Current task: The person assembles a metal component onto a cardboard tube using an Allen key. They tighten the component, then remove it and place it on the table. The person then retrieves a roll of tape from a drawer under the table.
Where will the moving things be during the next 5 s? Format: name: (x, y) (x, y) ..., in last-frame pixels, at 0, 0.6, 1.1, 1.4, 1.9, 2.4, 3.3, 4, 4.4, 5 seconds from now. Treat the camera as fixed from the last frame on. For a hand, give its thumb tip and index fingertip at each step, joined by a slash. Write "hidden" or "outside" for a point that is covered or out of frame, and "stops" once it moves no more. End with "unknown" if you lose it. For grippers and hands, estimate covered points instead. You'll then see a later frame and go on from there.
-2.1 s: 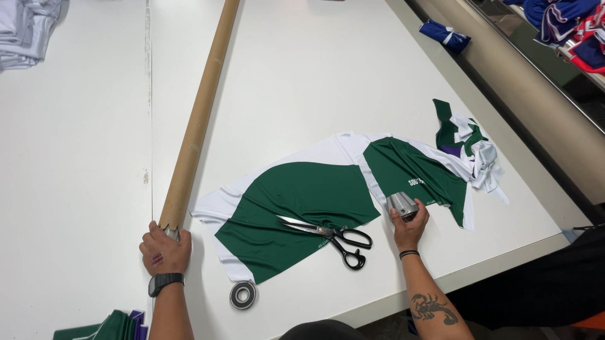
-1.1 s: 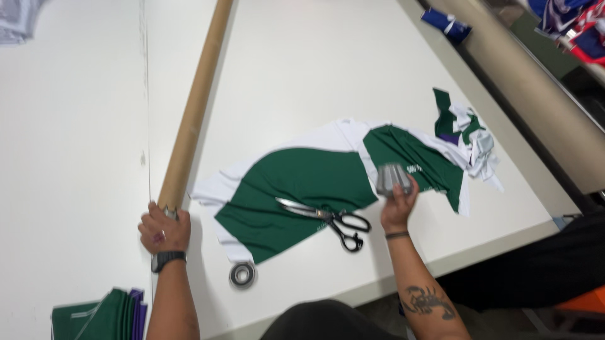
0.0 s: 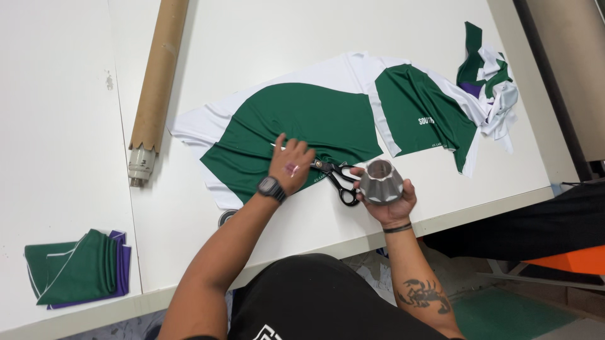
long cardboard tube: (159, 76) (159, 76) (159, 76) (159, 76) (159, 76) (159, 76) (159, 76) outside outside (157, 2)
ribbed metal cone: (381, 182) (397, 215) (387, 218) (369, 202) (318, 158) (384, 165) (335, 174) stops
black-handled scissors: (328, 168) (328, 168) (328, 168) (328, 168) (297, 147) (386, 196) (391, 161) stops
round ball bearing: (226, 219) (226, 219) (226, 219) (226, 219) (231, 222) (177, 246) (180, 249) (186, 247) stops
green and white fabric: (312, 121) (308, 118) (400, 103) (406, 105) stops
left hand: (304, 160)/(311, 156) (292, 93)/(292, 90) (409, 65)/(407, 43) (260, 146)/(257, 134) (247, 234)/(219, 203) (194, 248)/(161, 225) (194, 239)/(160, 224) (154, 152)/(109, 136) (156, 151)/(107, 135) (154, 147)/(116, 134)
right hand: (412, 181)/(375, 162) (427, 217)/(395, 193) (417, 219)/(381, 197) (393, 200)/(361, 180) (328, 156)/(320, 138) (396, 169)/(388, 150) (354, 167)/(325, 156) (356, 168)/(325, 158) (355, 167)/(325, 157) (355, 163)/(325, 154)

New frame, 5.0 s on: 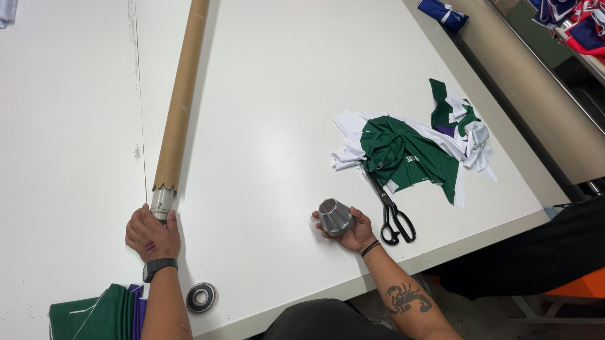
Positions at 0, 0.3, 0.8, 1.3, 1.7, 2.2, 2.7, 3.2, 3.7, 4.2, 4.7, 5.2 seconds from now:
long cardboard tube: (182, 94) (188, 85) (194, 77) (193, 81) (193, 81) (186, 98) (223, 110) (257, 134) (256, 131) (256, 126) (249, 124) (247, 109)
ribbed metal cone: (335, 217) (335, 217) (334, 216) (335, 216) (336, 216) (335, 216) (332, 219) (285, 228) (261, 228) (266, 233) (267, 213) (257, 180)
left hand: (173, 207)/(141, 198) (180, 206)/(148, 201) (174, 206)/(165, 204) (175, 207)/(166, 205) (174, 207)/(165, 205) (193, 202)/(168, 205) (236, 199)/(223, 208) (282, 232)/(266, 223) (265, 231)/(249, 232) (271, 236)/(255, 234) (265, 219)/(256, 216) (250, 183)/(247, 186)
right hand: (351, 205)/(324, 200) (352, 205)/(324, 200) (351, 204)/(323, 200) (352, 204)/(324, 201) (352, 204)/(324, 201) (352, 205)/(323, 202) (349, 212)/(321, 206) (296, 229)/(297, 223) (258, 161)/(278, 147) (255, 164)/(259, 162) (247, 161)/(257, 151) (259, 128)/(246, 141)

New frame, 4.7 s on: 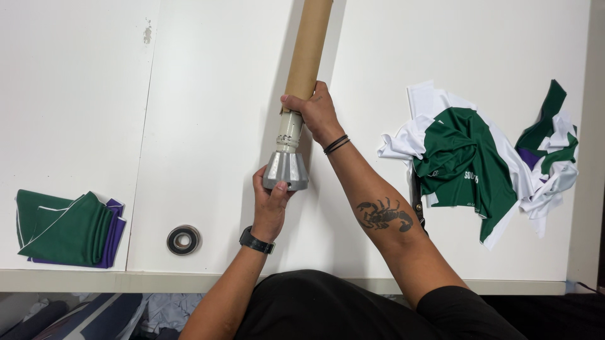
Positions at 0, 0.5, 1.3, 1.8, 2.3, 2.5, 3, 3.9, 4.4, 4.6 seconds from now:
long cardboard tube: (307, 53) (315, 33) (313, 55) (310, 44) (312, 50) (312, 50) (309, 50) (317, 57) (306, 56) (306, 57)
ribbed metal cone: (285, 170) (289, 131) (281, 151) (275, 149) (280, 153) (280, 153) (276, 151) (286, 160) (277, 156) (278, 151)
left hand: (281, 180)/(271, 164) (279, 137)/(274, 131) (281, 157)/(263, 146) (276, 151)/(260, 144) (258, 142)/(280, 145) (265, 143)/(277, 149) (269, 142)/(262, 147) (294, 155)/(269, 157) (276, 141)/(268, 148) (273, 142)/(264, 144)
right hand: (285, 99)/(301, 87) (318, 64)/(295, 72) (307, 91)/(281, 84) (302, 91)/(276, 81) (305, 92)/(277, 81) (305, 93)/(277, 82) (300, 95)/(274, 84) (324, 76)/(289, 69) (310, 74)/(277, 69) (311, 69)/(276, 72)

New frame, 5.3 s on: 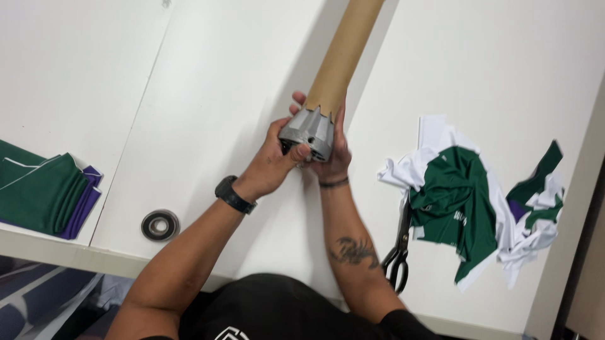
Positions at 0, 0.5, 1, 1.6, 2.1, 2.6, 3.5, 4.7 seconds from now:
long cardboard tube: (344, 55) (357, 50) (349, 73) (347, 88) (370, 89) (379, 77) (353, 70) (333, 71)
ribbed metal cone: (308, 134) (314, 137) (310, 151) (314, 148) (334, 151) (335, 148) (306, 145) (294, 148)
left hand: (304, 147)/(290, 119) (311, 167)/(304, 68) (302, 172)/(314, 94) (309, 168)/(318, 88) (331, 172)/(339, 90) (330, 169)/(340, 85) (304, 168)/(315, 91) (300, 116)/(309, 103)
right hand: (344, 140)/(338, 81) (365, 149)/(344, 96) (346, 185)/(333, 146) (321, 180)/(319, 167) (344, 178)/(330, 167) (353, 180)/(338, 166) (317, 165)/(298, 173) (293, 179)/(318, 150)

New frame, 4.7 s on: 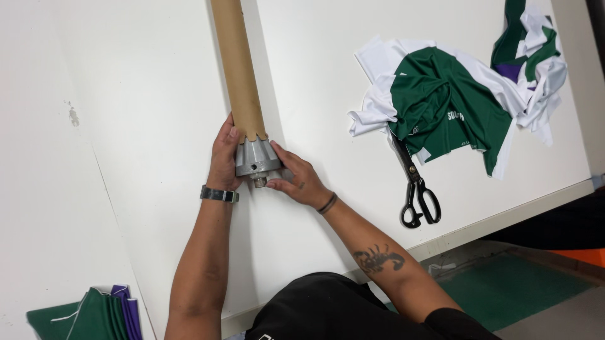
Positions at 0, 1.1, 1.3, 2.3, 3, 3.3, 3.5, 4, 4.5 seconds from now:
long cardboard tube: (238, 68) (244, 41) (235, 31) (259, 53) outside outside outside outside (293, 53)
ribbed metal cone: (256, 157) (273, 147) (267, 148) (280, 130) (330, 114) (328, 113) (319, 118) (316, 134) (325, 143)
left hand: (237, 128)/(242, 109) (270, 172)/(243, 107) (257, 173)/(242, 113) (264, 145)/(280, 111) (314, 99)/(322, 93) (316, 100)/(321, 93) (307, 107)/(314, 99) (307, 124)/(302, 105) (314, 133)/(319, 118)
right hand: (274, 183)/(278, 144) (331, 106)/(297, 83) (290, 11)/(234, 26) (305, 195)/(336, 148) (384, 173)/(405, 135) (371, 155)/(379, 120) (344, 53)/(343, 38) (277, 35)/(282, 37) (298, 58)/(300, 56)

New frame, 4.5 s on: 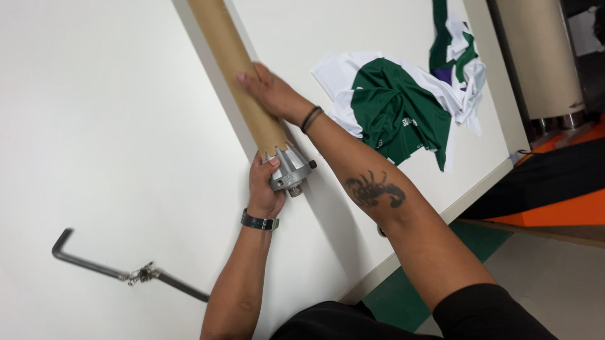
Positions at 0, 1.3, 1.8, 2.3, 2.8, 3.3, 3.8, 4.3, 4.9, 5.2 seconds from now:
long cardboard tube: (238, 74) (243, 88) (238, 94) (240, 95) (242, 101) (248, 105) (253, 114) (259, 125) (264, 117) (267, 115)
ribbed metal cone: (288, 167) (289, 172) (273, 182) (280, 187) (280, 191) (292, 190) (294, 192) (301, 192) (305, 186) (308, 183)
Allen keys on a ring: (142, 275) (230, 292) (334, 203) (327, 197) (324, 188) (349, 192) (343, 190) (351, 192) (349, 180) (349, 176)
left hand: (275, 159)/(277, 140) (274, 164)/(280, 148) (260, 176)/(273, 156) (265, 182)/(277, 160) (265, 183)/(276, 162) (277, 183)/(284, 160) (277, 184)/(287, 163) (285, 183)/(292, 163) (290, 178)/(293, 158) (293, 175)/(295, 154)
right hand: (245, 79)/(244, 74) (259, 290)/(228, 279) (342, 206)/(329, 193) (335, 191)/(322, 181) (332, 192)/(329, 177) (343, 211)/(351, 175) (355, 238)/(343, 213) (356, 174)/(357, 194) (341, 141)/(350, 171) (338, 133)/(351, 162)

